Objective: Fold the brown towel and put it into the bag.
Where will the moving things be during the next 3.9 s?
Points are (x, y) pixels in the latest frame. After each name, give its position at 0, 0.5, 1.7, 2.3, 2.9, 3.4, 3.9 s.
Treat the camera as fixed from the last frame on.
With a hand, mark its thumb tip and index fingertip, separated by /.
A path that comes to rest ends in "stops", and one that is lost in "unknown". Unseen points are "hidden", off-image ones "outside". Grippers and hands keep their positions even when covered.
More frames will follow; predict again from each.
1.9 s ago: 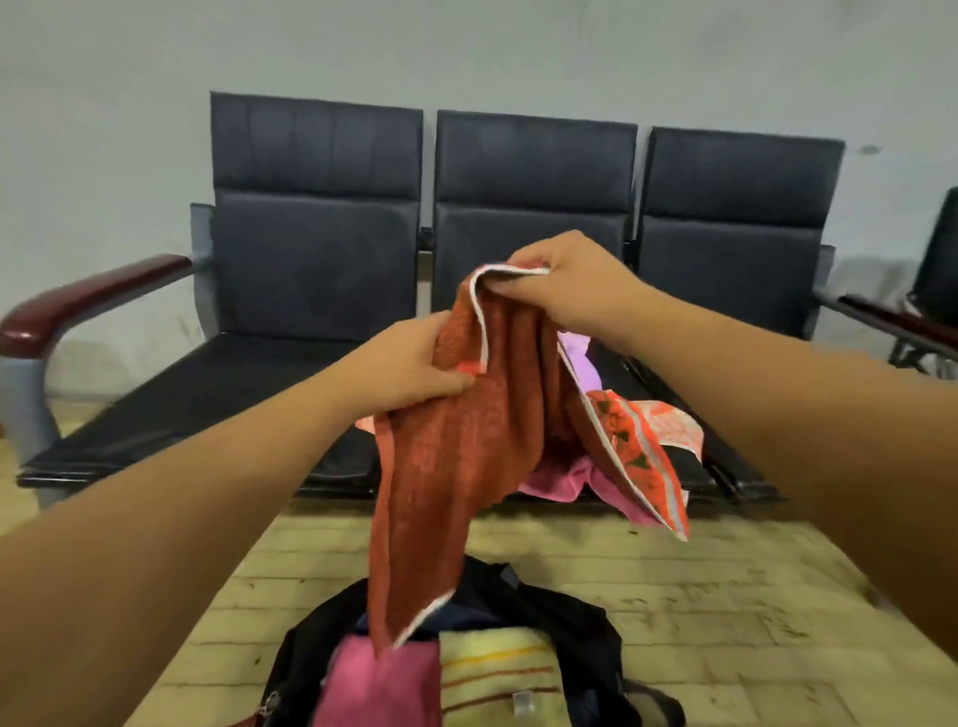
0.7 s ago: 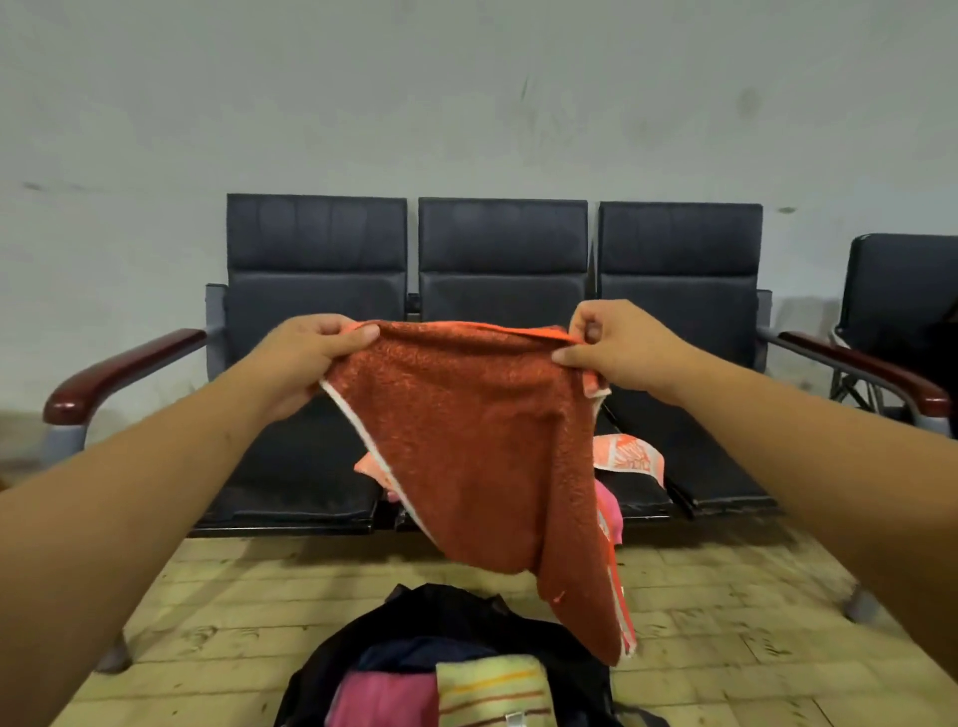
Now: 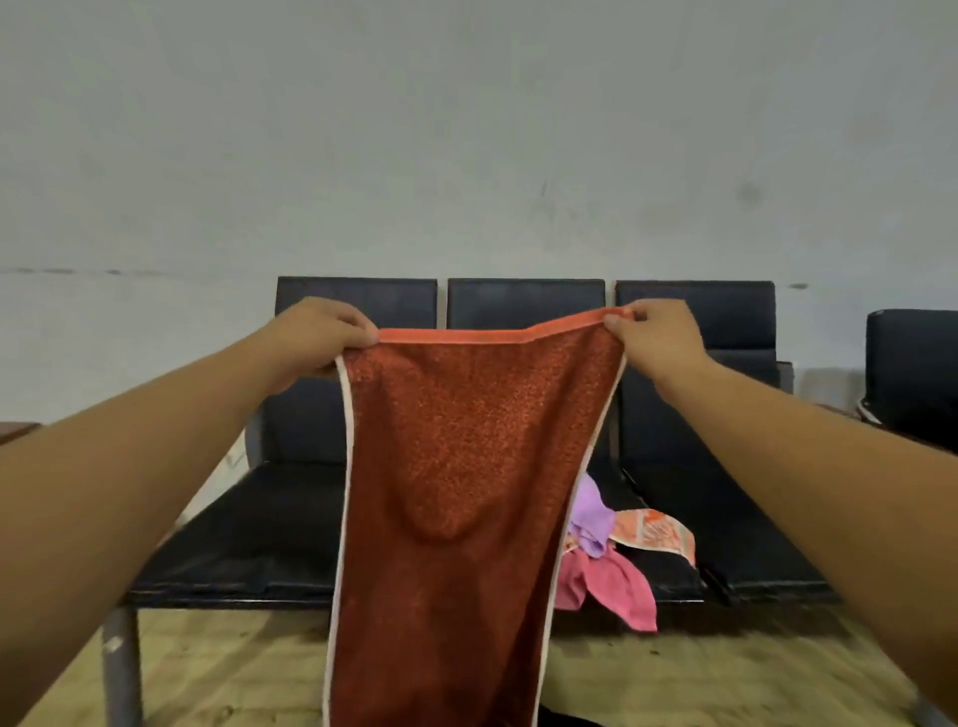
brown towel with leaf border: (457, 525) (504, 567) (500, 576) (489, 516) (514, 546) (464, 580) (519, 629)
left hand: (373, 341)/(381, 340) (450, 408)/(457, 413) (449, 448)/(438, 455) (452, 328)/(453, 323) (462, 403)/(481, 405) (427, 403)/(467, 436) (510, 559)/(519, 552)
right hand: (605, 320)/(603, 335) (530, 388)/(530, 387) (556, 417)/(554, 434) (567, 329)/(558, 338) (538, 377)/(531, 374) (504, 494)/(494, 482) (551, 513)/(526, 532)

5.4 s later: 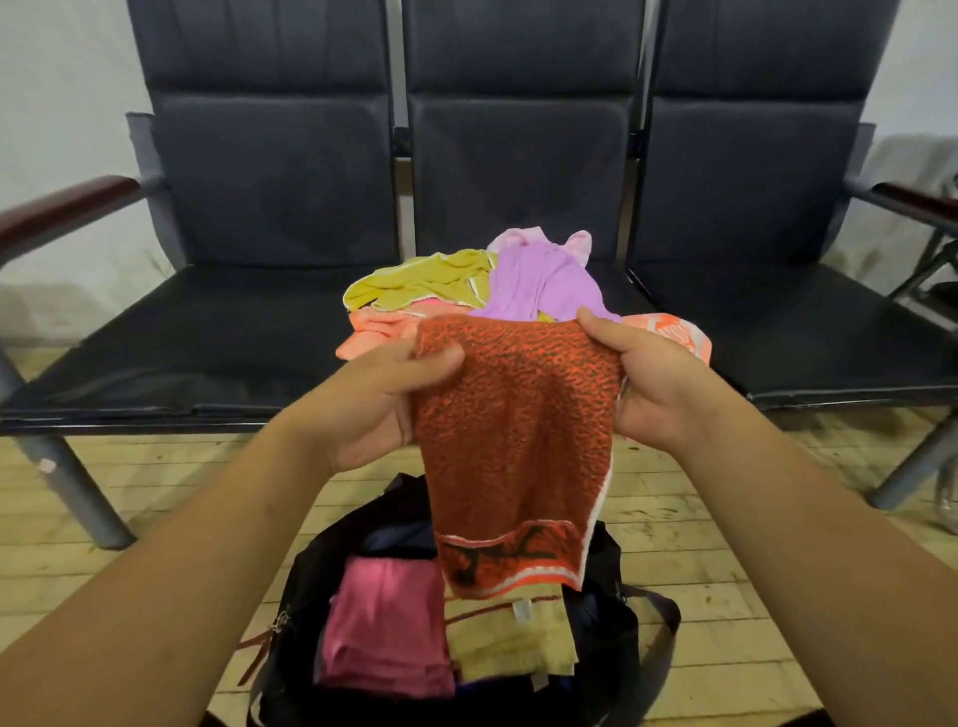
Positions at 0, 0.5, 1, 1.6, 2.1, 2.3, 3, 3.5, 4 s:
brown towel with leaf border: (513, 442) (489, 432) (476, 430) (491, 429) (487, 435) (486, 433) (511, 455) (481, 440) (502, 422)
left hand: (470, 352)/(494, 342) (457, 362)/(483, 331) (434, 346)/(455, 330) (413, 336)/(426, 341) (417, 354)/(416, 336) (415, 348)/(411, 331) (480, 396)/(494, 371) (385, 273)/(444, 316) (448, 340)/(463, 346)
right hand: (566, 317)/(544, 328) (583, 312)/(551, 321) (553, 359)/(531, 356) (555, 329)/(563, 337) (556, 350)/(557, 333) (556, 349)/(556, 331) (561, 299)/(538, 288) (521, 377)/(486, 366) (555, 339)/(517, 361)

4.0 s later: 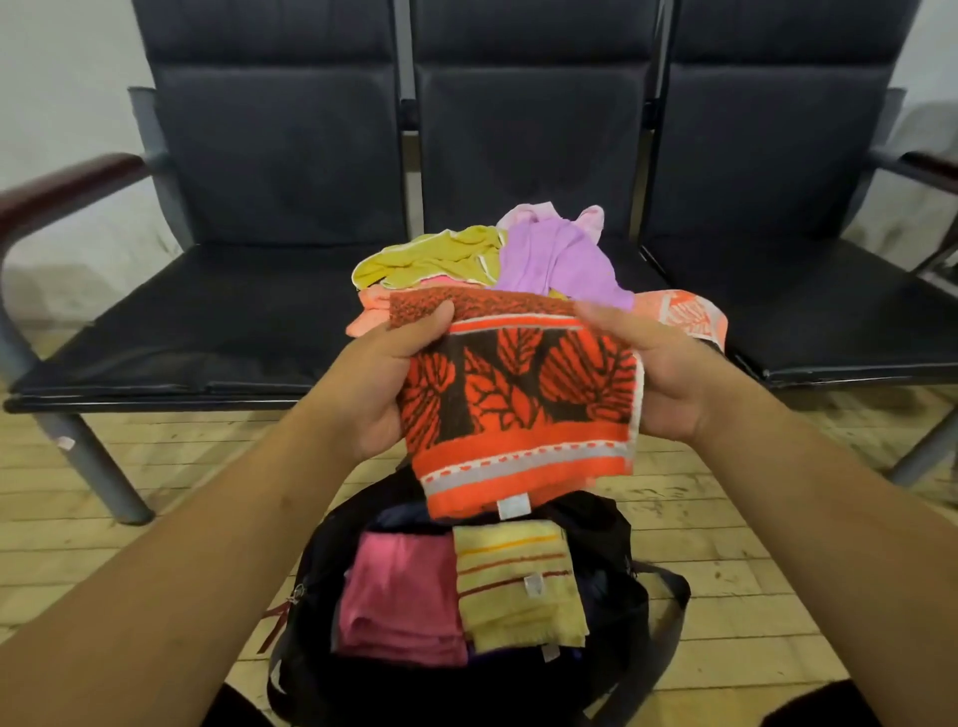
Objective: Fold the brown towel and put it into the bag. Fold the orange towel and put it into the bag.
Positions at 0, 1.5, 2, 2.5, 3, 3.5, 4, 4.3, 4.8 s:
brown towel with leaf border: (516, 397) (451, 494) (408, 606) (406, 606) (389, 576) stops
light orange towel with leaf border: (681, 313) (681, 313) (681, 313) (681, 313) (681, 313) (503, 309) (533, 249) (572, 188) (480, 416)
left hand: (464, 311)/(480, 317) (403, 483)/(406, 438) (383, 587)/(365, 521) (387, 563)/(378, 562) (482, 343)/(479, 347) (486, 342)/(478, 343) (524, 165)/(516, 181) (459, 237)/(459, 233) (457, 167)/(481, 191)
right hand: (574, 310)/(534, 333) (482, 482)/(482, 448) (416, 594)/(427, 534) (421, 584)/(431, 536) (567, 346)/(572, 332) (634, 336)/(638, 341) (552, 231)/(534, 238) (654, 77)/(616, 54) (658, 227)/(649, 249)

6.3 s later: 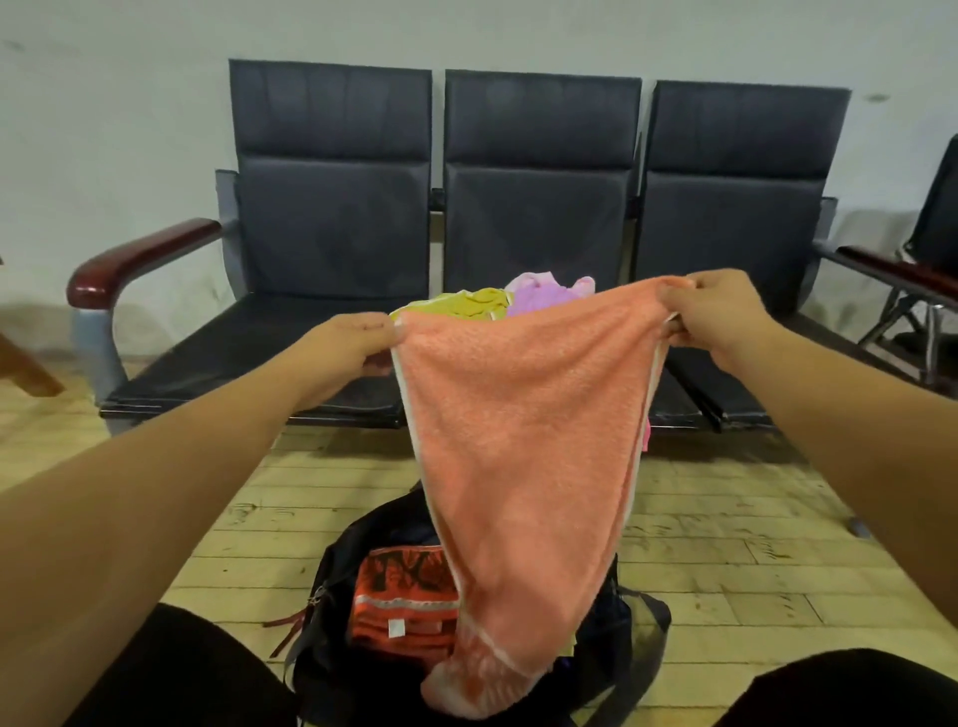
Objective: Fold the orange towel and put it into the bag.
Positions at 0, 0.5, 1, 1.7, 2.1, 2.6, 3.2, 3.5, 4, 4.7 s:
light orange towel with leaf border: (524, 465) (500, 422) (484, 496) (486, 502) (484, 502) (497, 494) (500, 336) (510, 368) (493, 445) (514, 446)
left hand: (410, 328)/(407, 353) (402, 215)/(417, 225) (482, 280)/(482, 305) (508, 311)/(505, 302) (505, 317)/(493, 309) (470, 389)/(448, 395) (469, 82)/(442, 71) (474, 213)/(490, 226) (449, 229)/(489, 250) (492, 346)/(510, 354)
right hand: (664, 298)/(655, 305) (631, 253)/(634, 254) (532, 318)/(530, 314) (515, 308)/(499, 328) (498, 318)/(491, 329) (551, 304)/(542, 317) (597, 108)/(570, 103) (579, 131)/(558, 140) (526, 326)/(513, 311) (570, 358)/(550, 355)

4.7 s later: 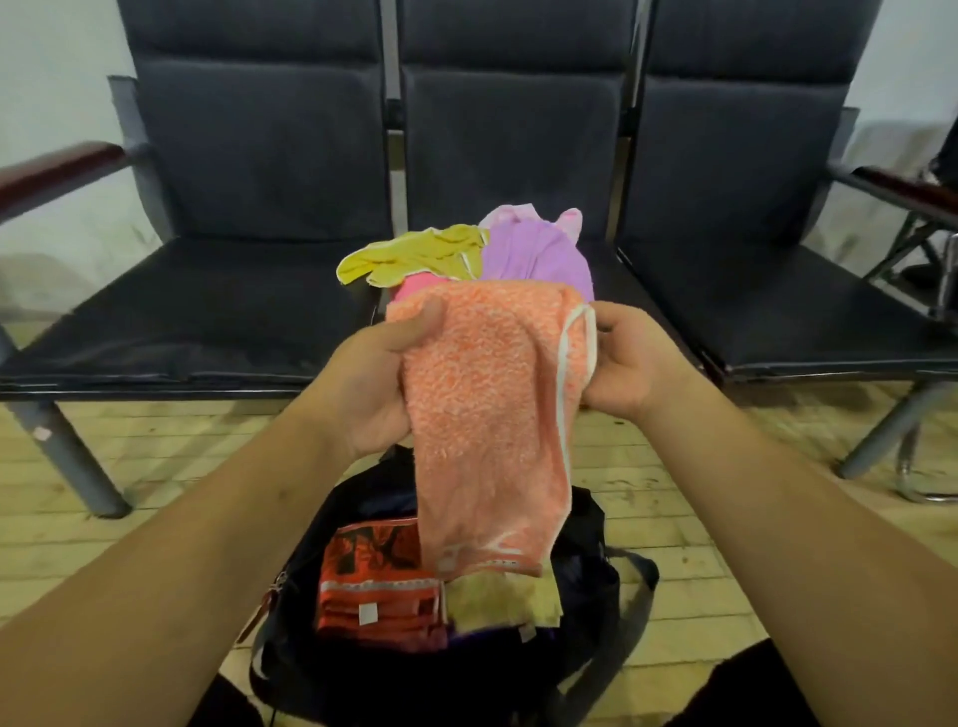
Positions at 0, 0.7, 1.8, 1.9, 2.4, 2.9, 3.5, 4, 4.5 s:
light orange towel with leaf border: (491, 420) (466, 418) (497, 416) (490, 416) (507, 418) (512, 367) (524, 432) (522, 418) (520, 363)
left hand: (453, 308)/(480, 316) (422, 285)/(450, 288) (451, 293)/(471, 299) (453, 299)/(474, 303) (428, 304)/(447, 309) (414, 263)/(431, 257) (489, 319)/(506, 337) (479, 356)/(484, 359) (474, 350)/(462, 312)
right hand: (560, 316)/(533, 312) (520, 338)/(485, 348) (599, 281)/(524, 318) (564, 305)/(507, 338) (564, 310)/(542, 305) (597, 262)/(583, 256) (634, 281)/(532, 329) (564, 348)/(550, 356) (576, 332)/(586, 320)

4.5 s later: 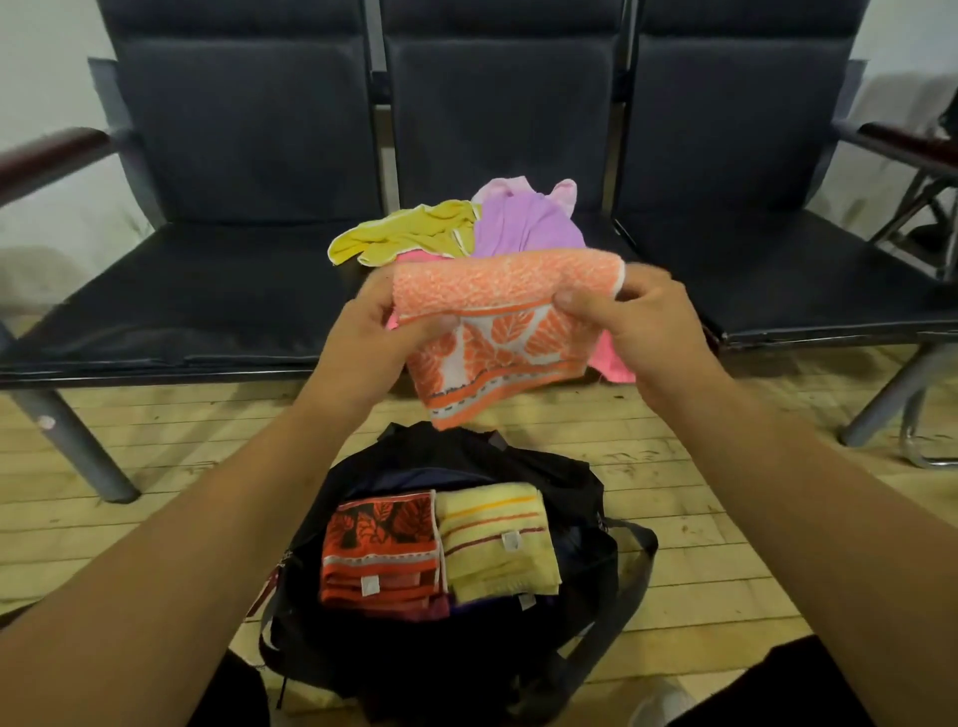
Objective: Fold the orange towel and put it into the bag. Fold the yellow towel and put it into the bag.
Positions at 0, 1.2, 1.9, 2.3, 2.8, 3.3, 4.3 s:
light orange towel with leaf border: (501, 330) (484, 528) (503, 531) (498, 533) (499, 542) (500, 536) (497, 503)
left hand: (453, 317)/(441, 279) (469, 544)/(434, 508) (510, 588)/(498, 566) (512, 634)/(514, 625) (510, 626)/(521, 607) (497, 587)/(497, 519) (463, 305)/(461, 293)
right hand: (556, 295)/(567, 284) (486, 516)/(508, 519) (517, 518)/(526, 520) (508, 527)/(517, 530) (511, 540)/(522, 537) (516, 510)/(534, 514) (531, 287)/(533, 290)

